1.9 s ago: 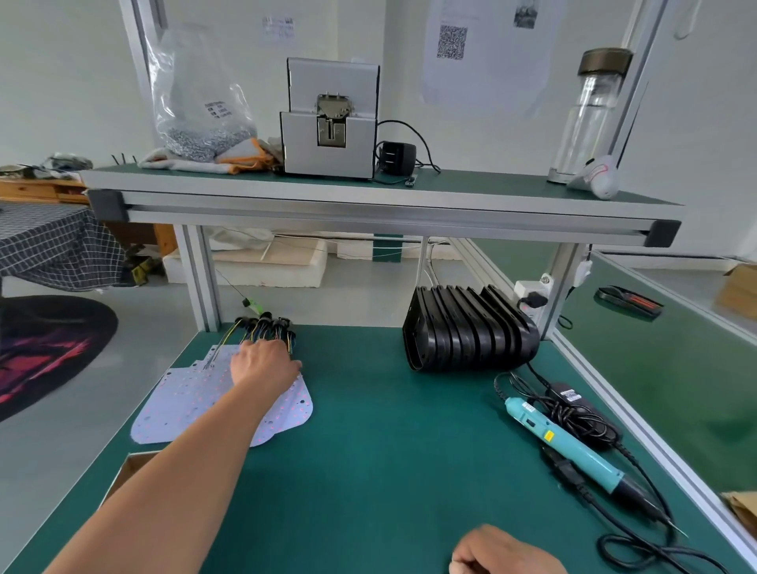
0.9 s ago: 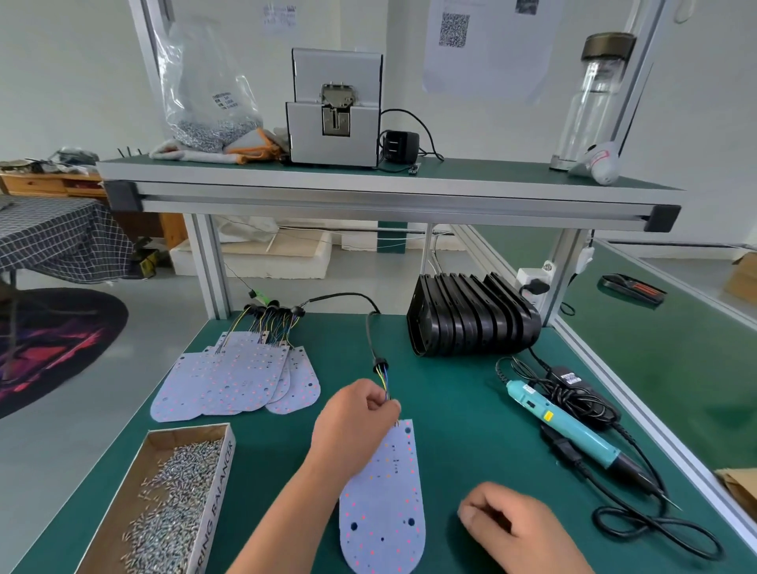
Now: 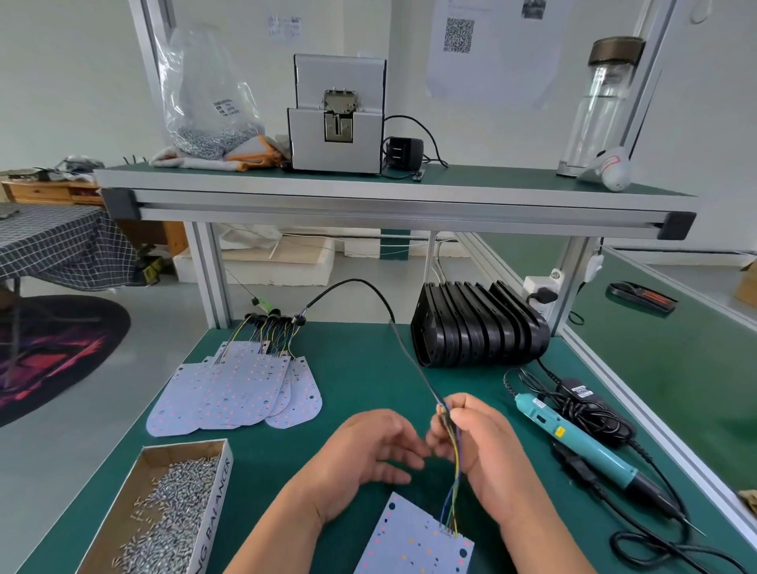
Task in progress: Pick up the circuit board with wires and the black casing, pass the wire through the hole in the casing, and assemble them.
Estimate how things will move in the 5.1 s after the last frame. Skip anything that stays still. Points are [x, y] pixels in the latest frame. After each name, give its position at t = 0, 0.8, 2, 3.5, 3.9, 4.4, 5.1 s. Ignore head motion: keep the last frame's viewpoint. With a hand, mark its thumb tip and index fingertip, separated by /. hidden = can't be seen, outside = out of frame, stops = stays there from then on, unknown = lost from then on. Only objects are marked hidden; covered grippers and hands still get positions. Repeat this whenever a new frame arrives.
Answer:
white LED circuit board with wires and black cable: [414, 547] [489, 555] outside hidden [514, 541] [512, 551] outside
black plastic casing: [425, 325] [425, 325] [425, 325] [418, 332] [359, 366] [355, 382] [386, 424]
left hand: [401, 428]/[416, 442] [329, 362]/[357, 363] [309, 355]/[332, 361] [401, 361]/[398, 367] [340, 403]/[345, 390] [339, 391]/[332, 411] [348, 410]/[328, 438]
right hand: [449, 419]/[435, 423] [466, 423]/[452, 427] [453, 451]/[442, 459] [507, 365]/[472, 356] [468, 387]/[448, 367] [465, 384]/[449, 359] [486, 375]/[467, 357]

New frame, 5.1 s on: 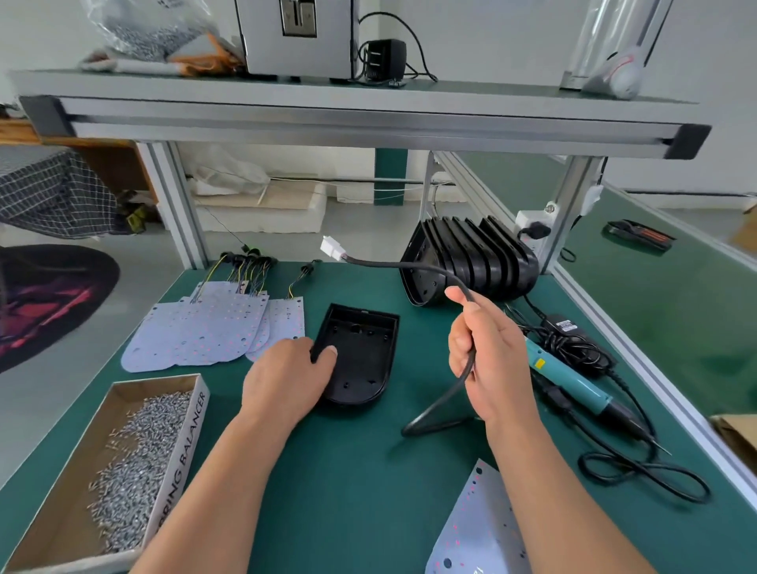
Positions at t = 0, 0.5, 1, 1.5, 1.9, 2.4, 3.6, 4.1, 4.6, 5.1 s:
white LED circuit board with wires and black cable: [483, 535] [480, 543] [472, 531] [398, 440] [384, 418] [399, 414] [369, 455] [374, 463] [384, 447] [385, 445]
black plastic casing: [356, 354] [353, 346] [353, 346] [353, 346] [353, 346] [353, 346] [353, 345] [361, 350] [357, 342] [358, 330]
left hand: [326, 345]/[306, 372] [440, 440]/[410, 455] [443, 405]/[431, 404] [353, 321]/[330, 325] [323, 305]/[334, 310] [343, 321]/[339, 317] [328, 338]/[320, 348] [333, 339]/[323, 356] [328, 320]/[324, 345] [334, 322]/[339, 322]
right hand: [466, 306]/[447, 290] [471, 299]/[457, 288] [468, 287]/[462, 284] [457, 334]/[481, 276] [447, 325]/[433, 313] [438, 357]/[419, 363] [420, 349]/[414, 359] [416, 350]/[399, 357] [400, 335]/[412, 355] [411, 323]/[417, 340]

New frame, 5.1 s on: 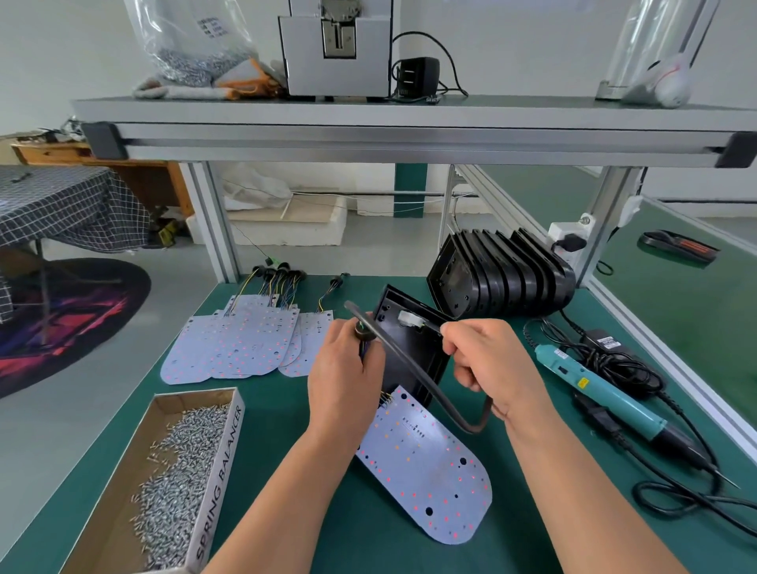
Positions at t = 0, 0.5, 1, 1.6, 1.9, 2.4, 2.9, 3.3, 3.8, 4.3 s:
white LED circuit board with wires and black cable: [423, 466] [424, 465] [423, 464] [431, 495] [433, 467] [423, 435] [421, 426] [406, 407] [415, 445] [400, 421]
black plastic casing: [405, 348] [406, 347] [407, 349] [425, 371] [410, 352] [377, 339] [370, 332] [345, 333] [357, 340] [346, 325]
left hand: [369, 337]/[373, 338] [378, 338]/[384, 314] [371, 339]/[389, 323] [398, 353]/[404, 352] [382, 340]/[387, 353] [349, 328]/[352, 343] [343, 322]/[350, 337] [310, 312]/[297, 318] [308, 309]/[335, 347] [319, 324]/[333, 342]
right hand: [448, 339]/[455, 357] [443, 326]/[469, 351] [455, 358]/[449, 346] [437, 354]/[430, 322] [448, 358]/[444, 366] [475, 357]/[471, 333] [432, 370]/[443, 383] [506, 319]/[496, 304] [534, 328]/[526, 312] [498, 344]/[479, 329]

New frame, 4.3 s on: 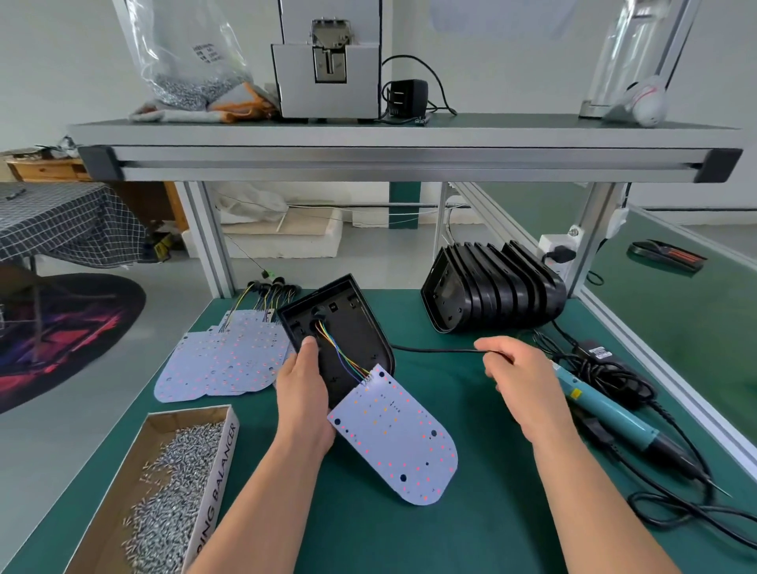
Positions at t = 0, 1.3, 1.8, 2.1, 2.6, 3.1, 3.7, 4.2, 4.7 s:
white LED circuit board with wires and black cable: [395, 436] [423, 465] [426, 464] [428, 463] [434, 457] [431, 455] [427, 459] stops
black plastic casing: [339, 341] [384, 345] stops
left hand: [313, 339]/[327, 358] [377, 364]/[381, 342] [384, 364]/[386, 343] [382, 364]/[384, 341] [387, 366]/[392, 337] [384, 362]/[385, 314] [392, 366]/[397, 317] [391, 360]/[387, 307] [393, 357]/[394, 308]
right hand: [491, 356]/[472, 342] [396, 317]/[386, 309] [398, 311]/[401, 309] [398, 318]/[399, 307] [405, 314]/[397, 320] [405, 316]/[396, 308] [405, 317]/[408, 310] [398, 308]/[403, 298] [402, 311]/[395, 300]

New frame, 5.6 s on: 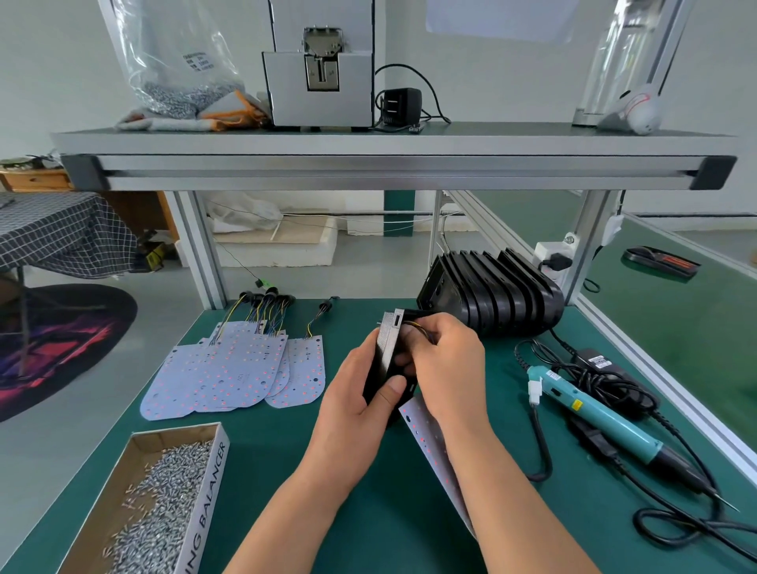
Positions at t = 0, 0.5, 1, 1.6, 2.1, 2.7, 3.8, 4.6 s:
white LED circuit board with wires and black cable: [435, 465] [440, 466] [445, 456] [457, 441] [464, 436] [455, 435] hidden [472, 455]
black plastic casing: [387, 360] [390, 362] [391, 362] [410, 378] [393, 369] [398, 375] [413, 440] [380, 406]
left hand: [397, 380]/[391, 329] [396, 384]/[394, 330] [402, 383]/[394, 325] [370, 366]/[372, 346] [352, 346]/[352, 345] [349, 340]/[334, 362] [373, 370]/[383, 380] [424, 405]/[436, 417]
right hand: [406, 327]/[405, 328] [406, 329]/[402, 333] [401, 334]/[380, 328] [401, 334]/[398, 332] [405, 344]/[400, 330] [402, 327]/[407, 297] [375, 350]/[416, 390] [396, 348]/[395, 377]

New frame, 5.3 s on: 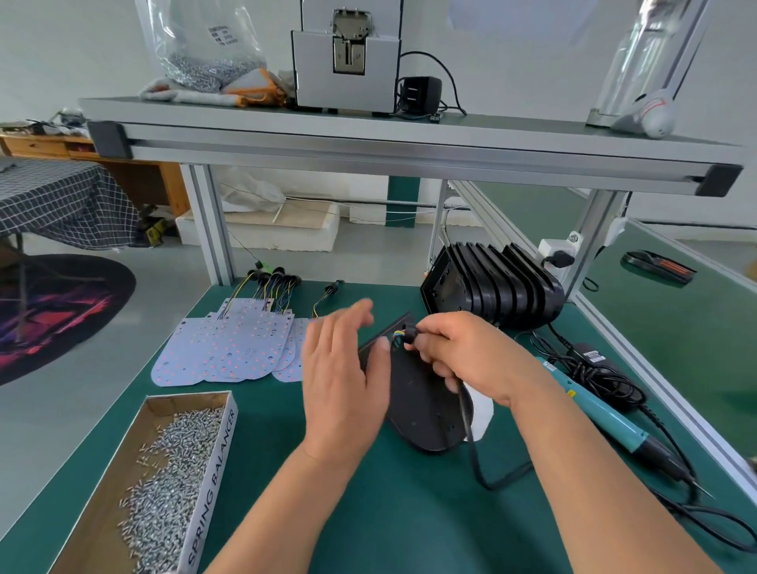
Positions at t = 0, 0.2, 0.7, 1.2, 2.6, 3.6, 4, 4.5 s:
white LED circuit board with wires and black cable: [478, 412] [471, 410] hidden hidden hidden [393, 340] [406, 358] [418, 380]
black plastic casing: [423, 391] [419, 415] [407, 421] [409, 409] [423, 388] [420, 365] [433, 367] [455, 377]
left hand: [379, 338]/[374, 306] [401, 357]/[408, 315] [391, 357]/[400, 346] [386, 362]/[399, 352] [421, 451]/[428, 357] [460, 419]/[376, 294] [456, 432]/[386, 294] [432, 366]/[398, 304]
right hand: [415, 338]/[421, 358] [401, 333]/[434, 352] [401, 342]/[406, 355] [410, 336]/[412, 354] [478, 322]/[479, 342] [445, 341]/[440, 324] [449, 340]/[440, 329] [463, 336]/[458, 318]

